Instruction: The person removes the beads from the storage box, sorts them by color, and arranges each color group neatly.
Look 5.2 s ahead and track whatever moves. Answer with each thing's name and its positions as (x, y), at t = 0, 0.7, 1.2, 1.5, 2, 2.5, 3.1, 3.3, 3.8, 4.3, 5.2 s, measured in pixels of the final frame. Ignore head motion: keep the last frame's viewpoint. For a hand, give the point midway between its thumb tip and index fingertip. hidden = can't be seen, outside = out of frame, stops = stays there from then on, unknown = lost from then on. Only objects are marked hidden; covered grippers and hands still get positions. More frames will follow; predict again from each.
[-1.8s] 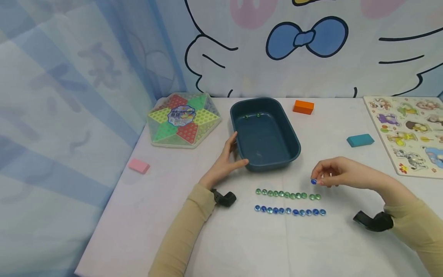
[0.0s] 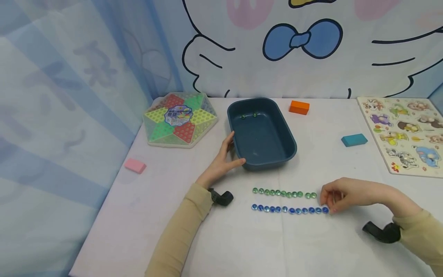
green glass bead: (244, 116) (244, 116) (244, 116) (244, 116) (244, 116) (244, 116) (243, 116) (243, 116) (243, 117) (244, 110) (271, 132)
right hand: (326, 206) (282, 152) (253, 121) (247, 114) (246, 111) (244, 115) (244, 120) (244, 120) (244, 115) (246, 109) (271, 132)

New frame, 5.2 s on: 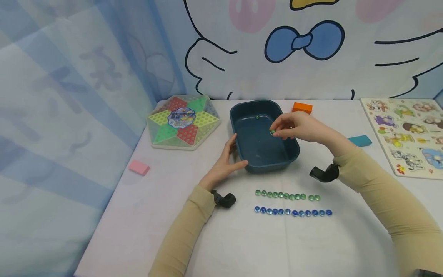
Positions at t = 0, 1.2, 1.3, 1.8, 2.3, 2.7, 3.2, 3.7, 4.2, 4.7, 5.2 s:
green glass bead: (273, 132) (326, 195) stops
right hand: (273, 133) (326, 194) (326, 195) (324, 195) (321, 193) (311, 166) (268, 119) (254, 110) (257, 114) (257, 116) (256, 120)

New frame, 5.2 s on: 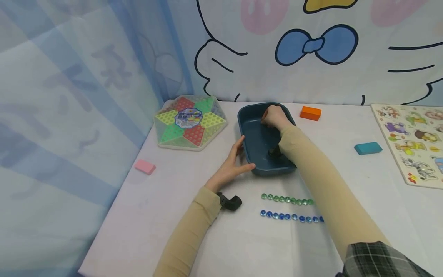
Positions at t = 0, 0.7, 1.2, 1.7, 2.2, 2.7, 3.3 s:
green glass bead: hidden hidden (265, 108) (280, 121) (301, 142) (334, 172) (347, 202)
right hand: (263, 122) (261, 113) (266, 109) (280, 121) (302, 143) (333, 172) (348, 201)

